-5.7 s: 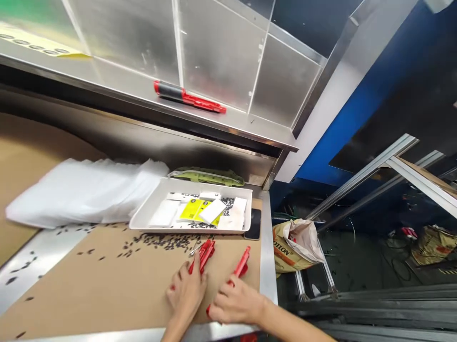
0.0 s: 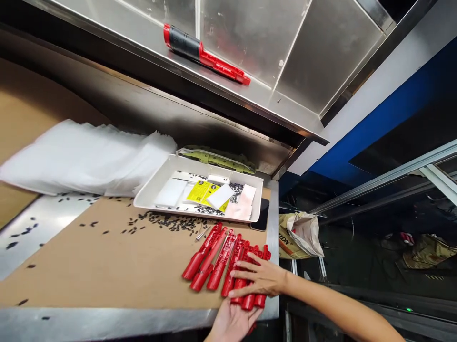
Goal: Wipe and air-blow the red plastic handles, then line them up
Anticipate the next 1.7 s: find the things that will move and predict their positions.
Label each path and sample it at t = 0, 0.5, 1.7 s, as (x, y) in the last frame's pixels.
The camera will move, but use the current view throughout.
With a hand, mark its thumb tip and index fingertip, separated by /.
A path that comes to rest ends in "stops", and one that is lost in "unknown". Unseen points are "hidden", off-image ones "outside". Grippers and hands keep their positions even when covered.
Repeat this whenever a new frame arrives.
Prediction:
bunch of red plastic handles: (252, 279) (248, 272) (249, 264)
left hand: (242, 290)/(249, 282) (234, 280)/(240, 278) (176, 294)/(179, 289)
right hand: (254, 294)/(230, 295) (262, 290)/(261, 259) (266, 265)/(269, 249)

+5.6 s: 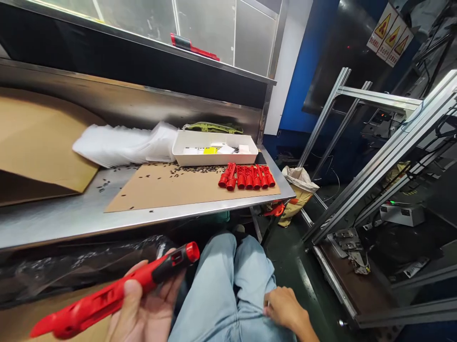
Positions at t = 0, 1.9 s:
right hand: (267, 305)/(263, 307) (234, 216)/(231, 224)

